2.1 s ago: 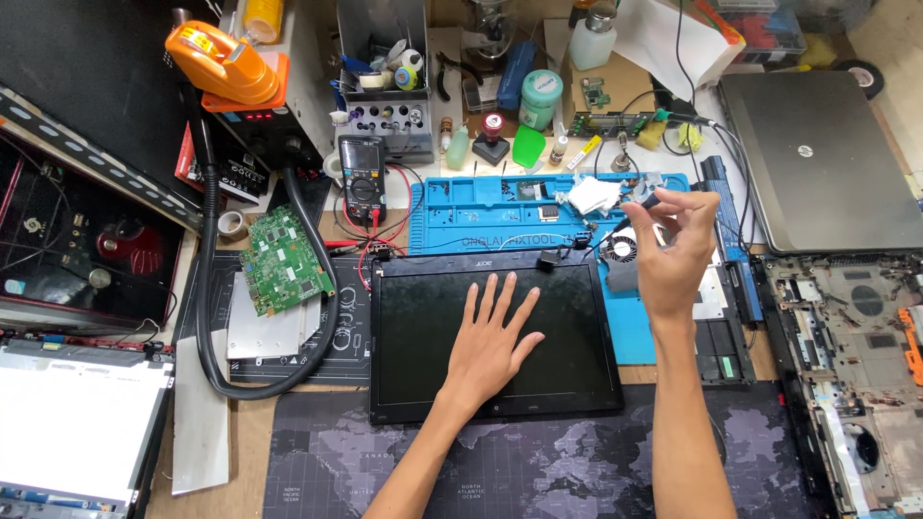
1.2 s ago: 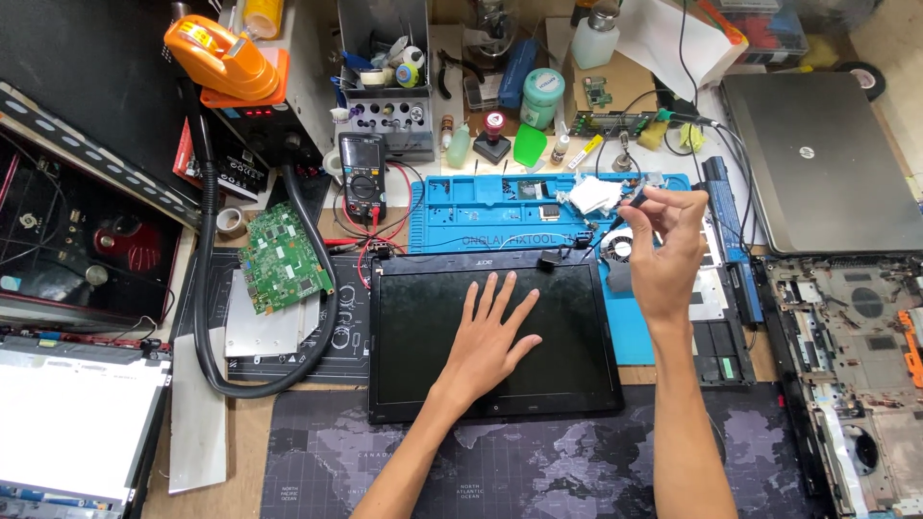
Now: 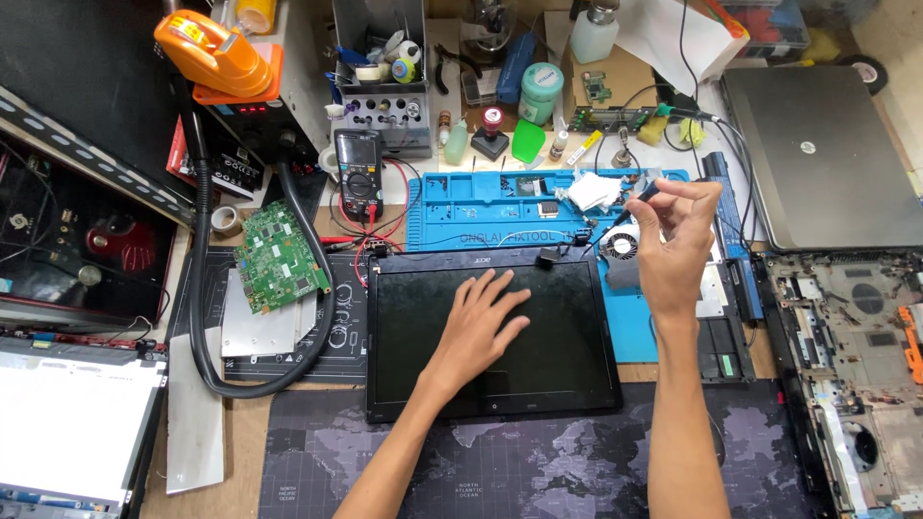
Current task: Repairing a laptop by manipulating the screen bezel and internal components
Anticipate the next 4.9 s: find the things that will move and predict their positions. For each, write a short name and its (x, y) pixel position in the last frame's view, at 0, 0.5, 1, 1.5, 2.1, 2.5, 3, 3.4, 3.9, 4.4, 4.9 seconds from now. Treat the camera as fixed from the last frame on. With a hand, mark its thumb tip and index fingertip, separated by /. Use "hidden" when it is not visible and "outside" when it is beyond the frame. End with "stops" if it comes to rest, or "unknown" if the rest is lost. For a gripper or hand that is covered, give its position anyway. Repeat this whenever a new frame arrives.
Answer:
dark-handled precision screwdriver: (627, 212) (632, 207) (632, 206) (633, 206) (564, 284) stops
left hand: (526, 324)/(527, 295) (523, 223)/(524, 218) (513, 209)/(522, 207) (505, 255)/(503, 261) (478, 303)/(484, 298) (483, 310)/(493, 305) stops
right hand: (636, 195)/(665, 185) (634, 195)/(662, 185) (639, 193)/(668, 182) (638, 198)/(674, 173) (597, 278)/(604, 273) (588, 278)/(596, 270) (597, 279)/(604, 271) stops

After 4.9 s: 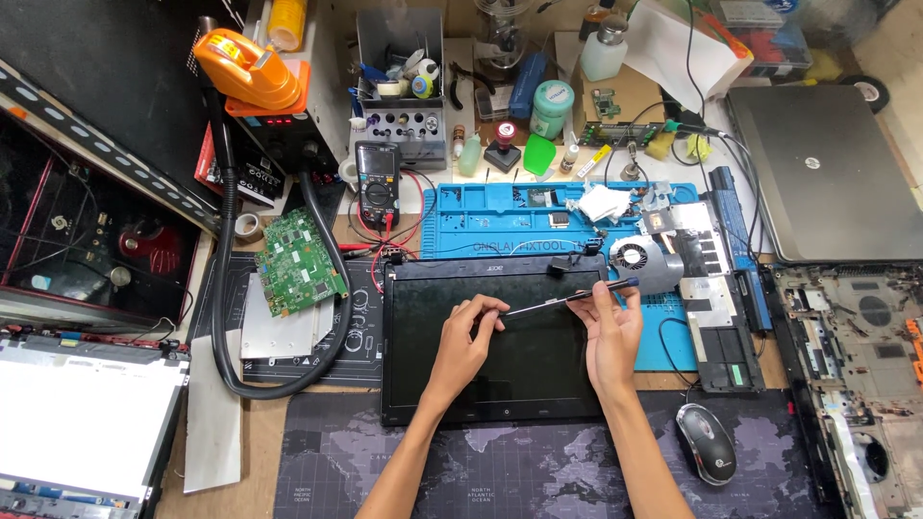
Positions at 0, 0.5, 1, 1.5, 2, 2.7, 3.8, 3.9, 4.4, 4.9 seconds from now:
dark-handled precision screwdriver: (573, 297) (571, 298) (580, 299) (588, 296) (581, 275) (544, 241) (617, 336) (619, 337) (622, 333) (611, 337)
left hand: (494, 314)/(508, 312) (416, 295)/(427, 284) (424, 310)/(421, 291) (403, 304)/(407, 291) (388, 293)/(395, 277) (385, 291)/(394, 275) (398, 326)/(405, 309) (404, 327)/(410, 310) (406, 327)/(415, 309) (395, 339)/(397, 315)
right hand: (601, 288)/(610, 286) (602, 288)/(611, 286) (615, 288)/(622, 287) (624, 286)/(629, 285) (620, 268)/(628, 265) (572, 229)/(581, 224) (649, 305)/(651, 301) (651, 306)/(652, 300) (656, 307)/(662, 301) (643, 313)/(646, 309)

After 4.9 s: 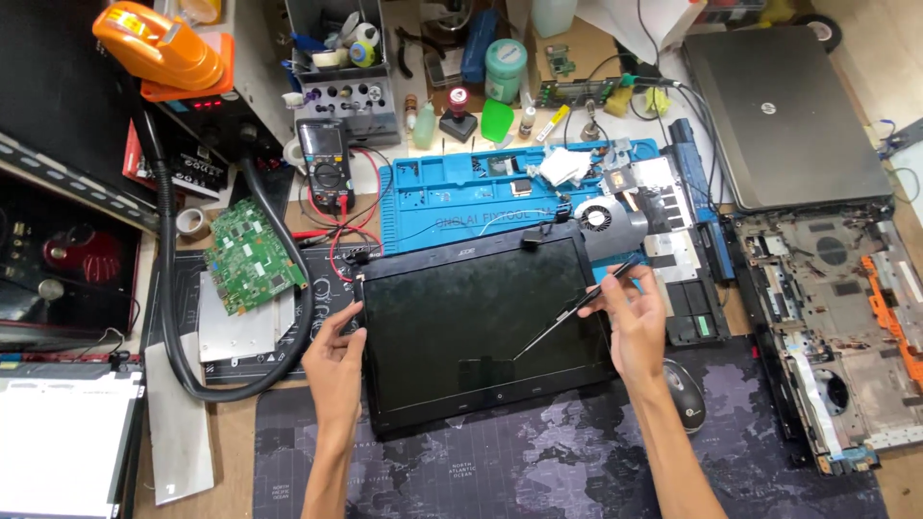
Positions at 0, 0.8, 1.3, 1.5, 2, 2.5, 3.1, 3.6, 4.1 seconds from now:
dark-handled precision screwdriver: (580, 306) (584, 280) (431, 222) (361, 236) (331, 249) (331, 243) (328, 241) (326, 234) (317, 238)
left hand: (361, 330)/(360, 305) (370, 328)/(379, 307) (363, 287)/(354, 261) (363, 288)/(354, 272) (360, 289)/(353, 280) stops
right hand: (608, 279)/(612, 274) (625, 258)/(629, 254) (428, 227)/(469, 186) (369, 234)/(377, 200) (328, 256)/(333, 223) (322, 238)/(333, 221) (325, 240)/(332, 224) (326, 230)/(320, 215) (316, 237)/(317, 222)

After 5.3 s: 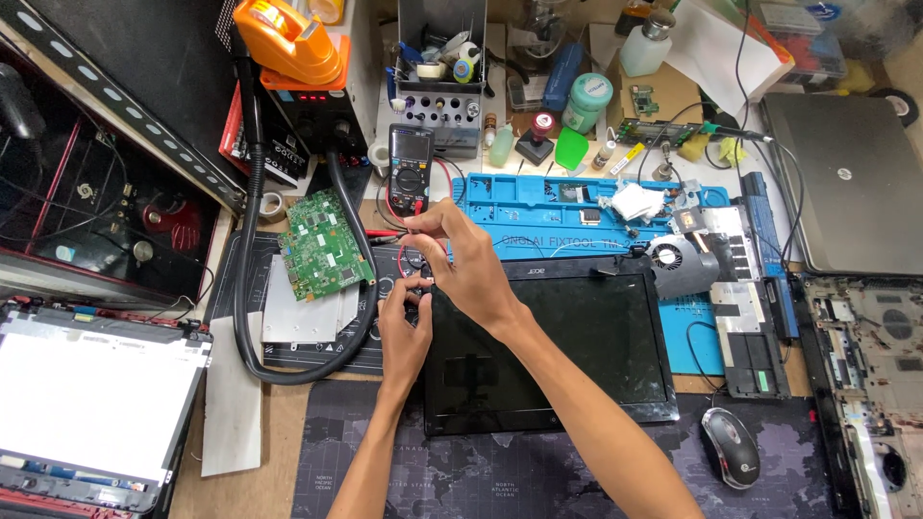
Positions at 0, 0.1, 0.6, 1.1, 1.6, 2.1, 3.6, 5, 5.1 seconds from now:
dark-handled precision screwdriver: (414, 238) (414, 238) (416, 244) (441, 216) (581, 135) (426, 135) hidden hidden hidden
left hand: (427, 296)/(429, 287) (427, 296)/(430, 287) (424, 296)/(428, 288) (422, 296)/(427, 289) (419, 294)/(427, 287) (421, 294)/(432, 288) (434, 301)/(445, 295) (608, 369)/(615, 359) (609, 365)/(614, 356)
right hand: (409, 240)/(407, 227) (410, 239)/(408, 226) (411, 242)/(425, 222) (460, 201)/(471, 188) (604, 123)/(643, 114) (440, 142)/(449, 143) (559, 402)/(549, 375) (906, 417)/(883, 407) (910, 427)/(877, 404)

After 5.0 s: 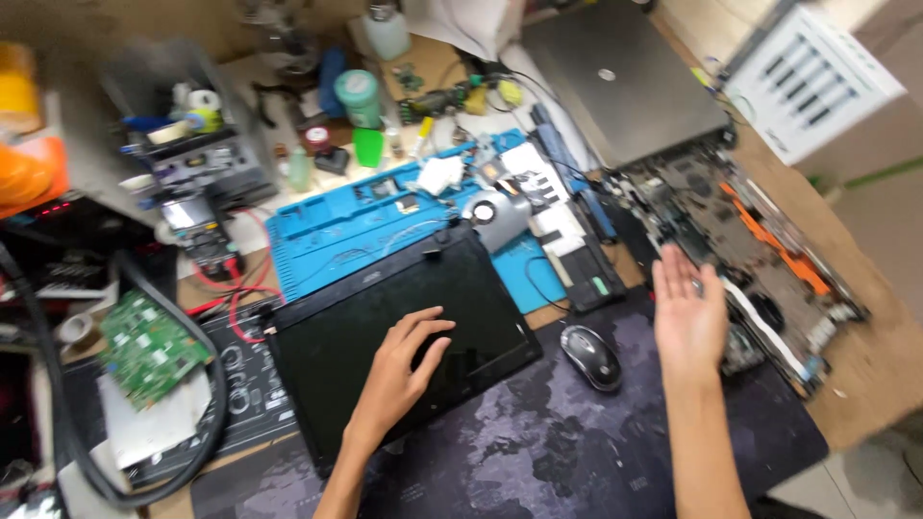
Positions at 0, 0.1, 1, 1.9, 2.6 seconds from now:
black Acer laptop screen assembly: (401, 342) (401, 342) (401, 342) (401, 342) (432, 312)
laptop bottom chassis with orange bracket: (740, 264) (740, 264) (395, 335) (278, 366) (240, 386)
left hand: (444, 343)/(454, 330) (440, 340)/(449, 328) (192, 422)/(268, 389) (85, 483)/(136, 427) outside/(72, 472)
right hand: (708, 267)/(693, 266) (706, 276)/(683, 266) (426, 430)/(414, 431) (477, 406)/(461, 392) (423, 375)/(437, 377)

